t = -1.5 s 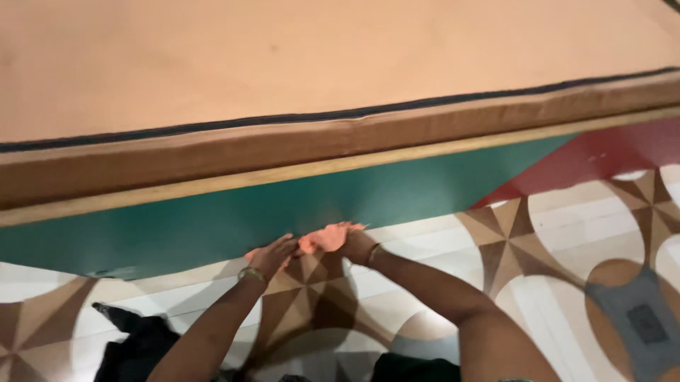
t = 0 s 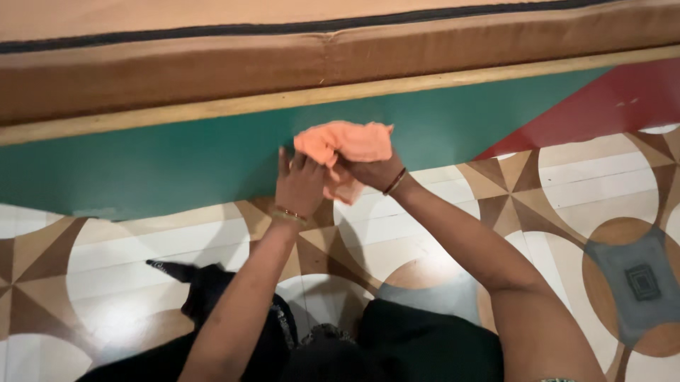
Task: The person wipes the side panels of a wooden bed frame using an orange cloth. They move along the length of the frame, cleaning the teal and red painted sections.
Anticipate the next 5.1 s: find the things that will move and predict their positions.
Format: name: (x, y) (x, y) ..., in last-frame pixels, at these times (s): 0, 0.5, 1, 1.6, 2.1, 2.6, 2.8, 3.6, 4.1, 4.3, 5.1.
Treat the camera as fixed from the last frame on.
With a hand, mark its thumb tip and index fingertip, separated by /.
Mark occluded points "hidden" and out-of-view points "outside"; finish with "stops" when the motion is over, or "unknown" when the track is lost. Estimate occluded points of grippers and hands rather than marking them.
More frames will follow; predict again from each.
orange cloth: (342, 145) (326, 198) (351, 142) (367, 163) (343, 186) (357, 102) (349, 129) (326, 178) (293, 117) (298, 144) (323, 170)
left hand: (322, 173)/(325, 151) (319, 222)/(320, 202) (346, 178)/(351, 155) (355, 187)/(362, 169) (332, 218)/(336, 197) (353, 160)/(346, 125) (346, 160)/(344, 143) (322, 210)/(320, 188) (315, 156)/(290, 127) (316, 165)/(302, 144) (328, 197)/(322, 173)
right hand: (344, 159)/(337, 147) (358, 204)/(348, 203) (368, 153)/(366, 141) (387, 166)/(385, 160) (366, 192)/(354, 184) (358, 125)/(351, 113) (351, 134)/(346, 123) (351, 188)/(341, 184) (301, 139)/(292, 127) (309, 156)/(300, 141) (345, 182)/(335, 171)

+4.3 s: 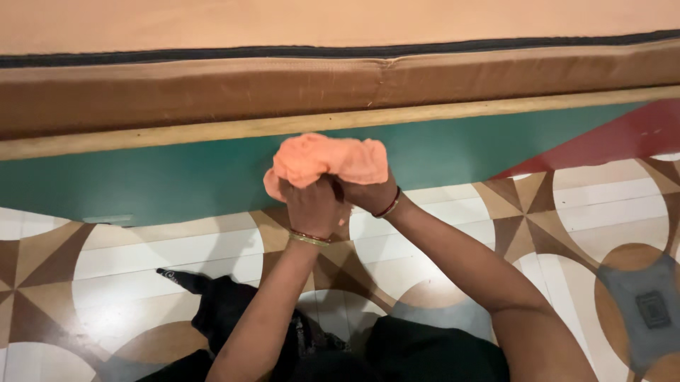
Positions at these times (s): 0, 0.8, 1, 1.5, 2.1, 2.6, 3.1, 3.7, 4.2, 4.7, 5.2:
orange cloth: (325, 159) (343, 184) (360, 161) (377, 172) (421, 160) (472, 147) (539, 131) (422, 193) (415, 189) (500, 122) (422, 189)
left hand: (341, 181)/(328, 159) (344, 210)/(340, 185) (364, 196)/(359, 166) (373, 191)/(376, 168) (442, 204)/(424, 170) (457, 192)/(464, 160) (509, 159)/(530, 135) (414, 219)/(409, 207) (414, 215)/(410, 190) (488, 155)/(487, 125) (422, 221)/(415, 195)
right hand: (336, 172)/(329, 157) (366, 197)/(357, 186) (368, 171)/(367, 158) (382, 179)/(384, 169) (437, 171)/(429, 159) (479, 147)/(480, 137) (544, 139)/(548, 124) (453, 196)/(446, 185) (446, 189)/(440, 180) (512, 142)/(511, 137) (453, 192)/(448, 187)

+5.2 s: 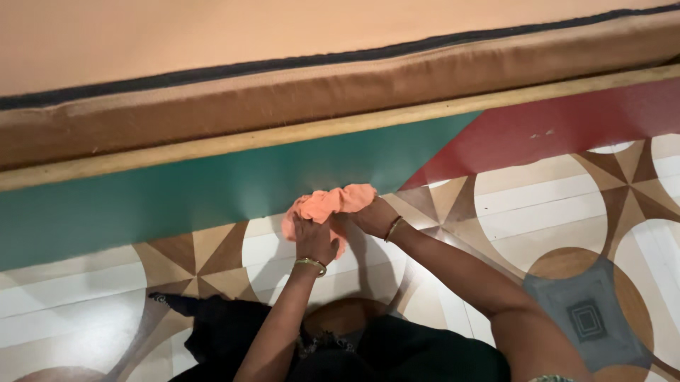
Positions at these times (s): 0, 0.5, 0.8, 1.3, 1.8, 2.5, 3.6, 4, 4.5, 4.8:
orange cloth: (324, 207) (366, 168) (437, 132) (399, 193) (325, 208) (317, 177) (482, 121) (525, 117) (434, 175) (414, 191)
left hand: (334, 239)/(326, 212) (368, 209)/(366, 178) (418, 173)/(429, 146) (391, 227)/(392, 206) (319, 242)/(316, 209) (293, 199)/(311, 175) (430, 152)/(456, 131) (486, 144)/(502, 125) (420, 192)/(419, 181) (420, 219)/(404, 195)
right hand: (348, 210)/(342, 206) (376, 182)/(368, 172) (429, 151)/(433, 132) (415, 202)/(406, 194) (345, 213)/(340, 216) (321, 187)/(309, 175) (471, 131)/(480, 122) (519, 123)/(532, 107) (446, 185)/(453, 185) (420, 202)/(426, 200)

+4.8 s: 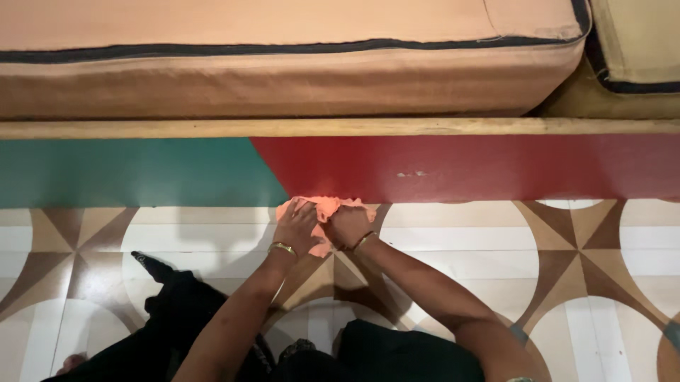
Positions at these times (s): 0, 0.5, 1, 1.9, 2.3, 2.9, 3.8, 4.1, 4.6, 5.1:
orange cloth: (324, 210) (329, 208) (434, 144) (377, 214) (328, 176) (325, 184) (413, 191) (469, 168) (455, 175) (427, 203)
left hand: (323, 240)/(315, 212) (333, 243)/(322, 213) (410, 188)/(419, 163) (367, 245)/(362, 212) (334, 205)/(329, 181) (327, 204)/(323, 179) (375, 214)/(401, 195) (425, 189)/(451, 162) (432, 191)/(438, 168) (401, 223)/(410, 204)
right hand: (326, 222)/(334, 222) (334, 227)/(342, 224) (429, 164)/(445, 149) (395, 219)/(394, 217) (343, 195)/(345, 191) (324, 201)/(328, 186) (422, 203)/(425, 201) (493, 172)/(505, 177) (465, 188)/(474, 184) (436, 223)/(440, 220)

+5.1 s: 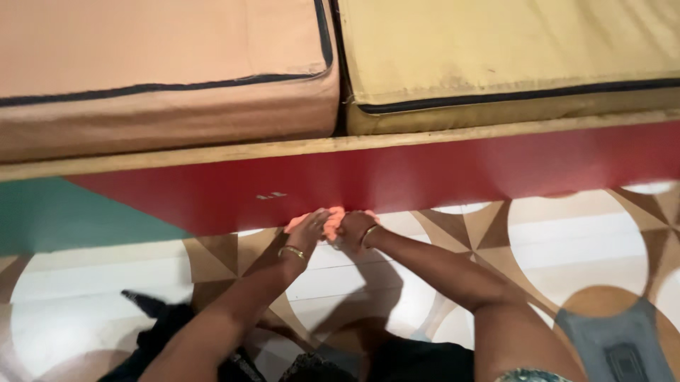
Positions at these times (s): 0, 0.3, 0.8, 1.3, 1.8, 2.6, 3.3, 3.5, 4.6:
orange cloth: (333, 222) (306, 233) (325, 215) (386, 165) (367, 214) (328, 184) (327, 208) (324, 218) (218, 233)
left hand: (310, 243)/(319, 224) (303, 258)/(300, 241) (318, 241)/(313, 225) (378, 200)/(379, 171) (360, 237)/(361, 224) (357, 218)/(339, 184) (337, 232)/(332, 215) (322, 241)/(323, 221) (258, 217)/(259, 211)
right hand: (339, 240)/(346, 236) (309, 237)/(315, 240) (334, 227)/(338, 217) (398, 177)/(411, 177) (374, 226)/(382, 218) (332, 198)/(338, 193) (336, 219)/(333, 211) (342, 228)/(336, 221) (236, 238)/(230, 226)

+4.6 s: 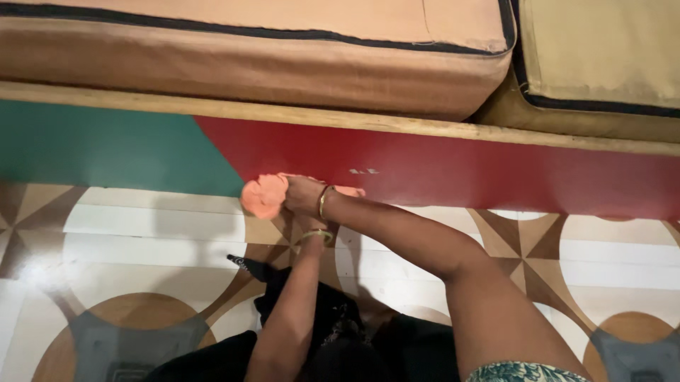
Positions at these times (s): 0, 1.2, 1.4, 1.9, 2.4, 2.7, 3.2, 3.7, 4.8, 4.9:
orange cloth: (272, 194) (499, 171) (493, 175) (588, 166) (514, 189) (482, 210) (498, 205) (650, 161) (521, 209) (542, 202)
left hand: (312, 185)/(312, 179) (479, 224)/(484, 196) (484, 218)/(487, 198) (529, 191)/(541, 170) (480, 204)/(487, 187) (465, 236)/(471, 208) (486, 239)/(478, 210) (612, 193)/(622, 158) (508, 233)/(502, 209) (518, 224)/(514, 200)
right hand: (290, 203)/(285, 189) (502, 183)/(502, 171) (498, 194)/(499, 177) (621, 173)/(632, 164) (544, 198)/(545, 191) (505, 219)/(502, 213) (525, 210)/(521, 204) (654, 181)/(679, 160) (543, 217)/(539, 206) (568, 213)/(562, 201)

